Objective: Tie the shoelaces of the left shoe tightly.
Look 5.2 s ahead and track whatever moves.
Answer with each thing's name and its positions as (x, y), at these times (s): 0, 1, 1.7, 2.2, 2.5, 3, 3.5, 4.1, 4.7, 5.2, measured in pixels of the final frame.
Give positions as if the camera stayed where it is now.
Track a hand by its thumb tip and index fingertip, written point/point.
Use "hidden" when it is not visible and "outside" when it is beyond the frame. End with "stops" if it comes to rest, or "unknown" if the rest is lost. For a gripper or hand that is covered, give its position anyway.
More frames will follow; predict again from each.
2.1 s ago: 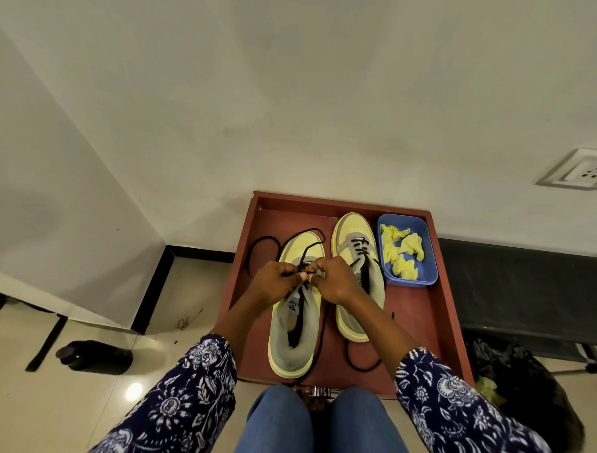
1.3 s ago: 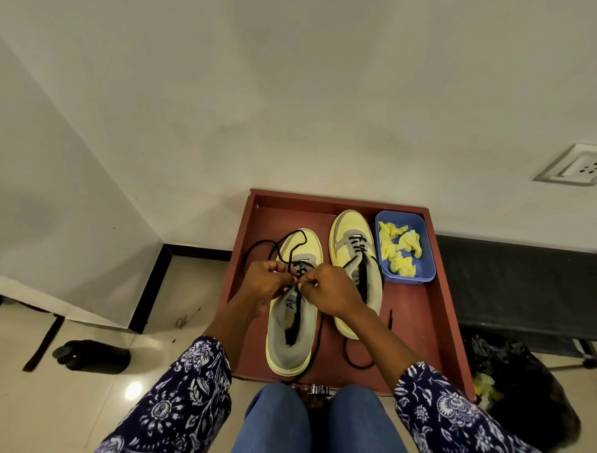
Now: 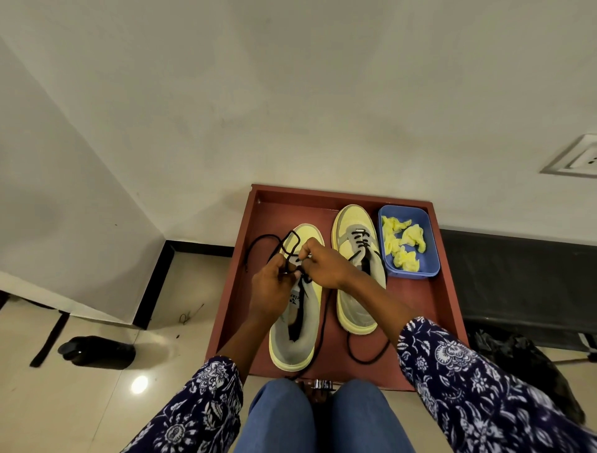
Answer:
black shoelace: (295, 261) (304, 266) (307, 269) (304, 272) (302, 274) (302, 273) (302, 276) stops
left hand: (296, 271)/(291, 272) (295, 274)/(288, 278) (293, 274)/(288, 277) (291, 275)/(287, 277) (290, 275)/(287, 275) (293, 273)/(292, 270) (287, 272)/(285, 275) (279, 270)/(270, 259) (289, 274)/(289, 276) (287, 274)/(288, 276)
right hand: (303, 260)/(299, 258) (344, 232)/(335, 229) (315, 267)/(315, 267) (307, 291)/(318, 308) (337, 260)/(347, 261) (316, 278)/(310, 274) (333, 280)/(328, 275) (325, 283)/(318, 270) (311, 279)/(314, 270) (315, 279)/(316, 270)

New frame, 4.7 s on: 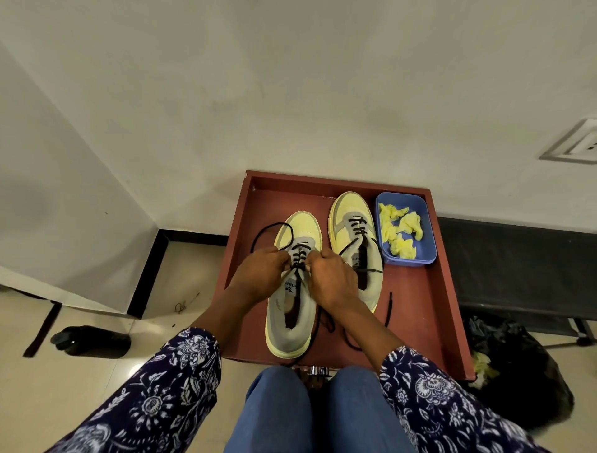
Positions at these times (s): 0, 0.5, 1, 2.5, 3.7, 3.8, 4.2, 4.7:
left hand: (285, 261)/(285, 264) (283, 262)/(284, 264) (278, 266)/(273, 276) (294, 252)/(295, 250) (295, 246)/(295, 249) (294, 247)/(297, 250) (296, 258)/(296, 247) (298, 262)/(300, 266)
right hand: (307, 266)/(310, 258) (312, 266)/(312, 258) (312, 271)/(322, 286) (303, 257)/(309, 247) (298, 256)/(293, 251) (299, 256)/(293, 251) (302, 255)/(301, 247) (302, 254)/(302, 248)

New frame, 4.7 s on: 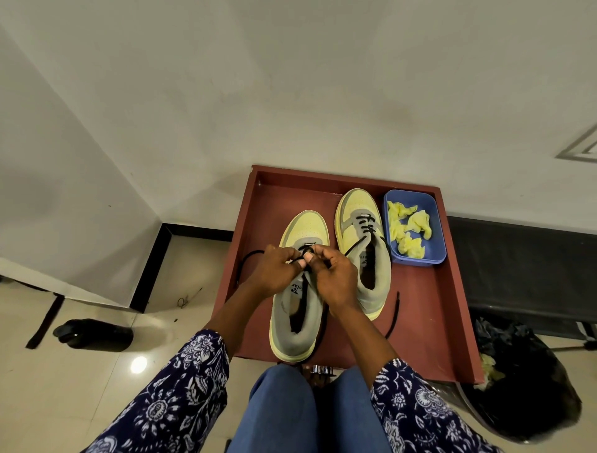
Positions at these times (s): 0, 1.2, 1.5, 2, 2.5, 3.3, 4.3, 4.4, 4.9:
left hand: (305, 260)/(307, 264) (306, 260)/(292, 276) (310, 265)/(295, 277) (299, 262)/(292, 266) (274, 264)/(272, 259) (276, 261)/(284, 260) (278, 253)/(281, 253) (277, 251)/(279, 250) (280, 247)/(282, 246)
right hand: (309, 252)/(309, 245) (309, 249)/(307, 254) (311, 251)/(308, 255) (313, 253)/(310, 258) (328, 263)/(325, 266) (338, 253)/(333, 253) (344, 243)/(341, 248) (347, 246)/(345, 251) (332, 244)/(336, 259)

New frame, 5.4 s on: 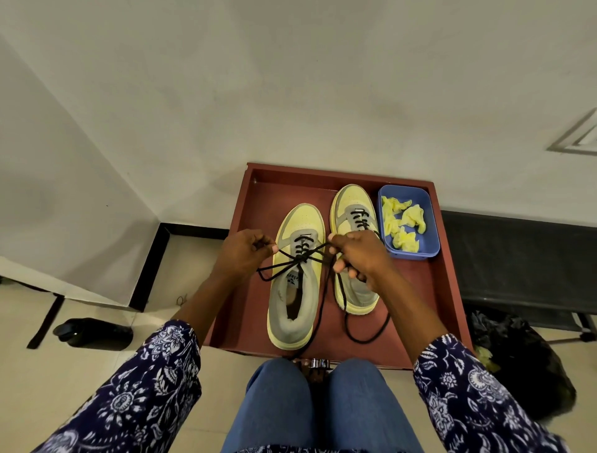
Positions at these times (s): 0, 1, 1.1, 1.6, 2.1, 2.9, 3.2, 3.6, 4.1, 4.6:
left hand: (278, 245)/(275, 250) (288, 253)/(289, 256) (287, 251)/(288, 255) (281, 250)/(282, 255) (279, 250)/(280, 256) (286, 254)/(288, 257) (283, 254)/(285, 257) (291, 256)/(292, 253) (289, 260)/(295, 253) (275, 268)/(280, 262)
right hand: (333, 243)/(331, 253) (319, 258)/(311, 255) (316, 257)/(312, 252) (325, 259)/(314, 254) (326, 258)/(319, 253) (314, 258)/(310, 256) (315, 257)/(312, 253) (325, 244)/(314, 245) (317, 257)/(313, 250) (317, 275)/(320, 267)

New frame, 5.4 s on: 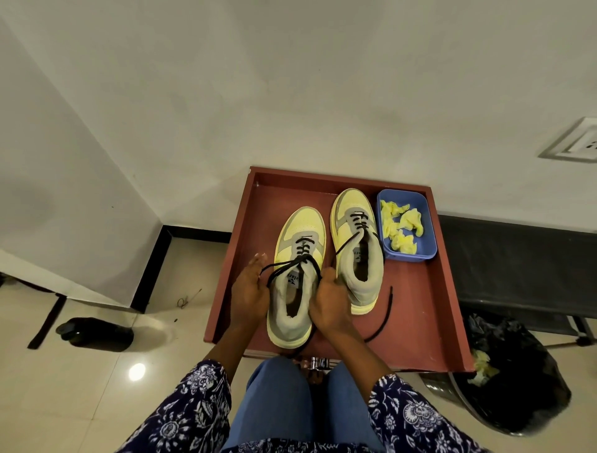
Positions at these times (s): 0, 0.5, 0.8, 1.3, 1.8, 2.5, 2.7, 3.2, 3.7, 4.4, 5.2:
yellow and grey sneaker (left foot): (296, 277) (296, 277) (297, 276) (285, 259) (269, 242) stops
black shoelace: (301, 259) (302, 259) (303, 258) (287, 242) (271, 225) (271, 221) stops
yellow and grey sneaker (right foot): (356, 251) (356, 251) (356, 251) (356, 251) (356, 251) (356, 251) (356, 251) (356, 251) (356, 251) (357, 252) (345, 256)
left hand: (257, 279)/(265, 258) (286, 280)/(280, 276) (282, 277)/(278, 288) (262, 261)/(264, 273) (246, 240)/(246, 251) (254, 242)/(250, 252) (251, 242)/(249, 255) (241, 251)/(238, 258) (292, 237)/(291, 241) (350, 260)/(339, 261) (342, 284)/(341, 280)
right hand: (316, 282)/(322, 276) (299, 282)/(318, 272) (304, 285)/(312, 285) (295, 265)/(302, 267) (279, 245)/(284, 246) (273, 244)/(282, 244) (277, 245)/(287, 240) (294, 257)/(301, 249) (324, 245)/(326, 240) (377, 257)/(379, 255) (358, 279)/(360, 286)

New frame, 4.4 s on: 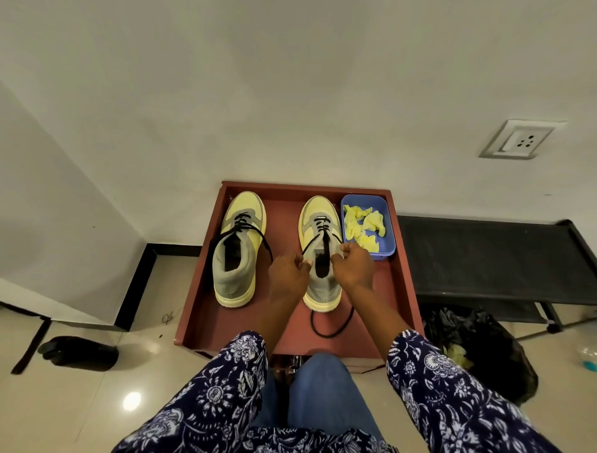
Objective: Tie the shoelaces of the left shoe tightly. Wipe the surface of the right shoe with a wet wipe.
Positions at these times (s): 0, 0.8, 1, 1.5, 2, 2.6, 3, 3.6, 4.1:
yellow and grey sneaker (right foot): (321, 253) (310, 258) (301, 262) stops
crumpled yellow wet wipe: (368, 243) (368, 243) (368, 243) (368, 243) (368, 243) (368, 243) (365, 242) (359, 245) (348, 231)
left hand: (308, 259)/(300, 261) (303, 283)/(301, 278) (292, 287)/(292, 283) (293, 289)/(288, 283) (289, 289)/(283, 280) (346, 248)/(350, 233) (353, 249)/(356, 236) (355, 248)/(356, 235) (336, 224)/(337, 227)
right hand: (334, 255)/(337, 254) (319, 277)/(321, 283) (311, 281)/(314, 288) (310, 285)/(314, 294) (310, 286)/(314, 292) (357, 238)/(362, 235) (370, 236)/(373, 231) (364, 244)/(364, 241) (356, 225)/(353, 224)

